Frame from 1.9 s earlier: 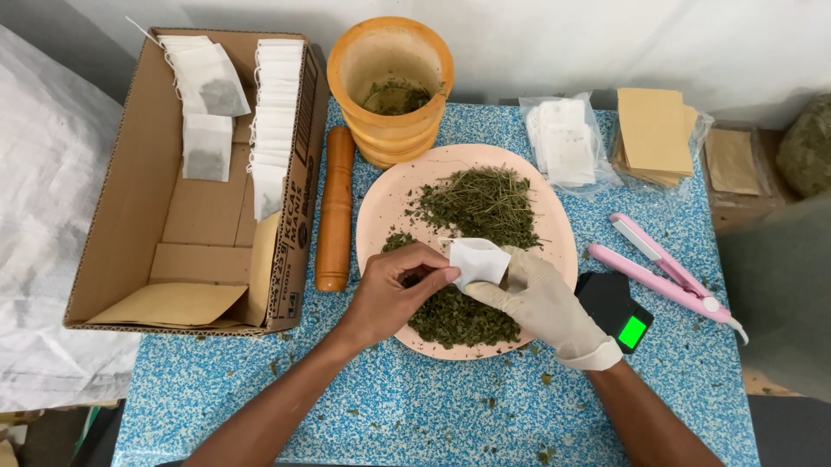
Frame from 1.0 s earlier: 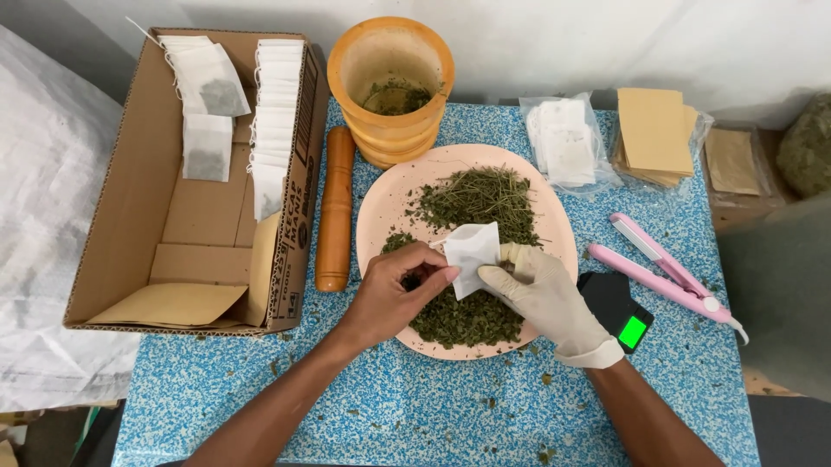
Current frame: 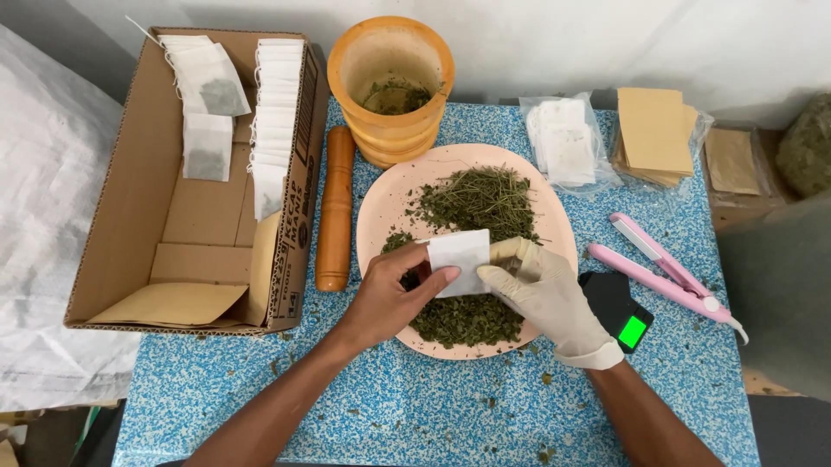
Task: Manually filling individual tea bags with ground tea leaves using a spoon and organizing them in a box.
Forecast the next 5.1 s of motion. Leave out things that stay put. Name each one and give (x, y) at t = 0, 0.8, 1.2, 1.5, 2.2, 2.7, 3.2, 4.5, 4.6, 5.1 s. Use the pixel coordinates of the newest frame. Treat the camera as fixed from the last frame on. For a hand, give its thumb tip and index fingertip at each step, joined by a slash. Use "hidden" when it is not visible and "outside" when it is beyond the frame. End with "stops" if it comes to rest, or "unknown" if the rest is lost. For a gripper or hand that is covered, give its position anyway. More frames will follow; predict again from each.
white tea bag with string: (460, 262) (447, 276) (446, 276) (443, 268) (435, 272) (432, 275) (432, 286) (451, 270) stops
white plastic spoon: hidden hidden (500, 296) (484, 283) (496, 274) (503, 267) (494, 281) stops
left hand: (452, 266)/(458, 258) (438, 259)/(450, 265) (439, 258)/(450, 262) (433, 250)/(443, 258) (429, 249)/(431, 265) (430, 250)/(432, 265) (438, 263)/(449, 268) (441, 263)/(441, 214) (440, 265)/(441, 216) (437, 259)/(440, 210)
right hand: (479, 265)/(478, 258) (484, 269)/(477, 264) (488, 277)/(493, 265) (482, 290)/(483, 280) (502, 295)/(504, 266) (500, 292)/(497, 264) (490, 298)/(483, 272) (479, 293)/(471, 266) (488, 293)/(478, 270) (496, 297)/(487, 270)

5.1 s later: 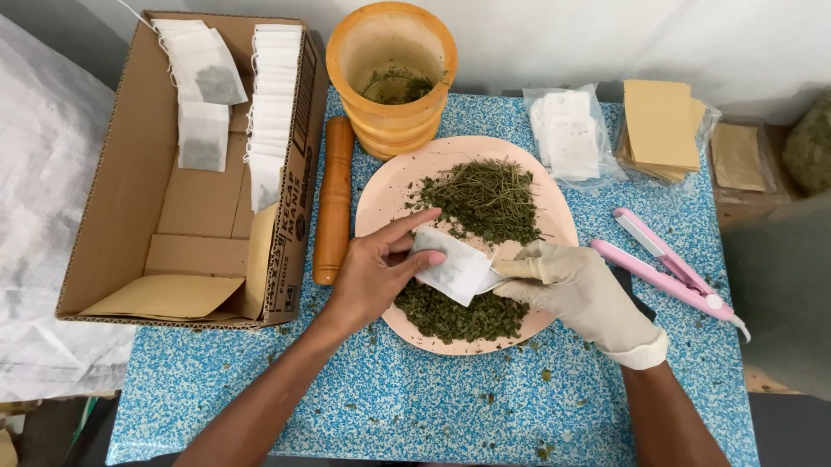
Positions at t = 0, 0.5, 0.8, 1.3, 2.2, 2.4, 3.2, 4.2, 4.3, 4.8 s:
white tea bag with string: (452, 265) (452, 269) (451, 270) (450, 269) (450, 270) (445, 267) (427, 252) (426, 252) (427, 251) (432, 248)
left hand: (438, 254)/(442, 203) (443, 260)/(446, 212) (444, 263)/(450, 212) (442, 259)/(448, 210) (439, 257)/(450, 211) (434, 255)/(443, 209) (416, 247)/(422, 203) (426, 255)/(425, 208) stops
right hand: (497, 293)/(489, 265) (491, 292)/(483, 270) (485, 290)/(475, 264) (496, 291)/(489, 264) (486, 286)/(477, 262) (488, 293)/(478, 269) (505, 296)/(494, 272) (505, 294)/(495, 271) (513, 285)/(506, 259) (474, 272)/(483, 233)

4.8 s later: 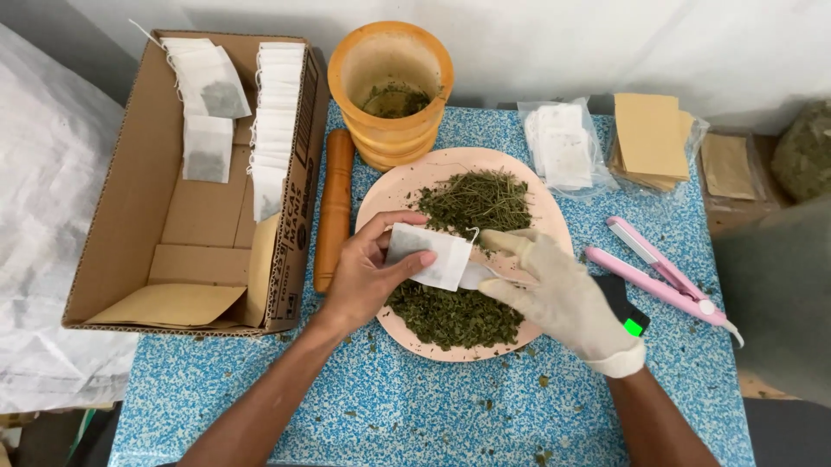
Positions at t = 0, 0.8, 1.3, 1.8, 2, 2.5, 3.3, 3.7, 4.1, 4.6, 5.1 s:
white tea bag with string: (430, 256) (443, 254) (463, 271) (460, 260) (456, 257) (457, 257) (464, 256) (457, 249) (452, 250) (453, 254) (463, 258)
left hand: (428, 261)/(421, 220) (436, 265)/(435, 241) (445, 270)/(449, 268) (442, 259)/(441, 269) (436, 256)/(433, 266) (440, 264)/(436, 272) (457, 280)/(454, 268) (452, 270)/(452, 272) (456, 268)/(452, 276) (441, 273)/(450, 260) (447, 270)/(444, 279)
right hand: (470, 279)/(479, 241) (459, 251)/(454, 241) (479, 243)/(477, 253) (456, 265)/(455, 250) (451, 277)/(453, 258) (464, 259)/(462, 253) (448, 281)/(456, 260) (458, 276)/(466, 275) (456, 276)/(459, 266) (455, 278)/(457, 266) (475, 241)/(472, 218)

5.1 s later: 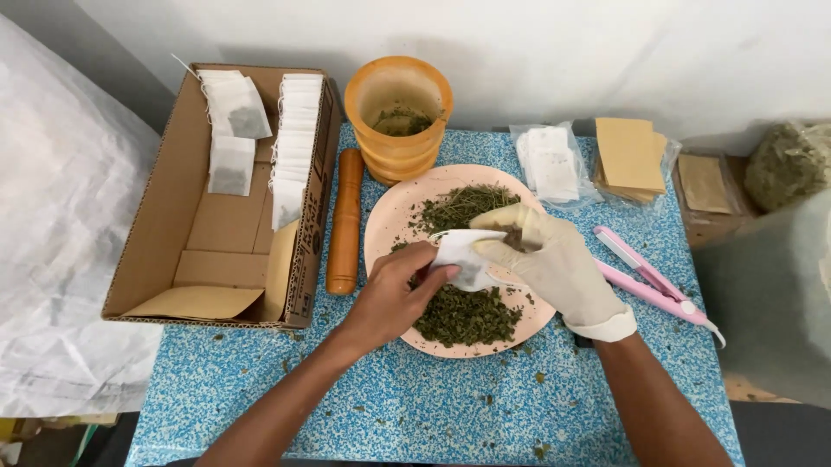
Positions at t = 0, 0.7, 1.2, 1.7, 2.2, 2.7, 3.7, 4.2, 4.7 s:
white tea bag with string: (466, 258) (281, 159) (276, 193) (286, 205) (287, 203) (283, 207) (285, 200) (276, 198) (302, 202)
left hand: (452, 269)/(449, 278) (280, 180)/(278, 180) (259, 205)/(263, 209) (273, 230)/(269, 231) (278, 216)/(274, 220) (276, 241)/(275, 228) (261, 216)/(265, 206) (262, 210)/(287, 201) (405, 205)/(408, 179)
right hand: (476, 243)/(474, 223) (316, 148)/(311, 143) (283, 171)/(295, 167) (303, 186)/(304, 184) (306, 168)/(307, 165) (305, 167)/(310, 172) (297, 166)/(301, 161) (287, 176)/(293, 150) (446, 222)/(454, 203)

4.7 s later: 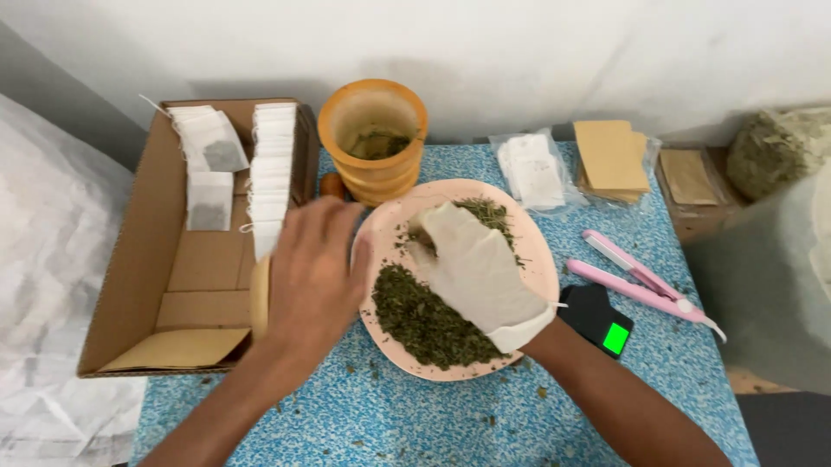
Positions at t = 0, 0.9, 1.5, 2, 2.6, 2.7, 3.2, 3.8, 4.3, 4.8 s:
white tea bag with string: hidden hidden (517, 192) (536, 222) (453, 289) (446, 280) (449, 292) (445, 291) (452, 271) (437, 291)
left hand: (366, 235)/(364, 209) (503, 205)/(509, 205) (505, 201)/(510, 206) (503, 170)/(513, 180) (444, 277)/(444, 288) (447, 285)/(440, 270) (444, 299)/(444, 278) (453, 300)/(450, 273) (439, 284)/(437, 264) (451, 294)/(446, 267)
right hand: (412, 244)/(416, 224) (527, 211)/(528, 212) (527, 214)/(528, 211) (557, 222)/(557, 214) (459, 276)/(457, 269) (464, 275)/(462, 271) (471, 279)/(471, 278) (463, 286)/(468, 287) (447, 302)/(454, 274) (456, 285)/(449, 277)

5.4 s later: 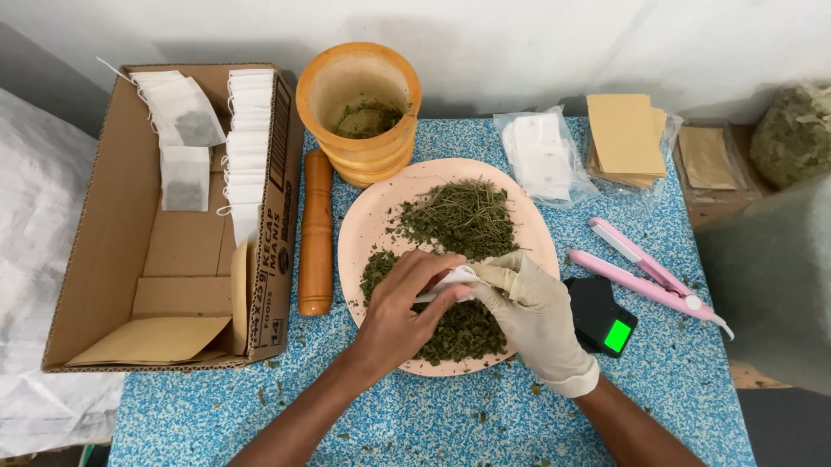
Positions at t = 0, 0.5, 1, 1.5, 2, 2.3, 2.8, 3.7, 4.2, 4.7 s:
white tea bag with string: (449, 282) (463, 286) (465, 279) stops
left hand: (463, 290)/(464, 261) (463, 293)/(472, 271) (453, 283)/(461, 263) (449, 286)/(459, 278) (447, 285)/(459, 282) (452, 285)/(457, 282) (451, 289)/(460, 288) (449, 289)/(455, 295) (452, 284)/(456, 284) (446, 275)/(443, 281)
right hand: (469, 279)/(476, 262) (466, 288)/(471, 272) (474, 282)/(475, 266) (470, 290)/(473, 253) (454, 295)/(457, 267) (461, 291)/(467, 272) (463, 289)/(464, 269) (462, 290)/(460, 277) (462, 287)/(462, 270) (465, 291)/(465, 272)

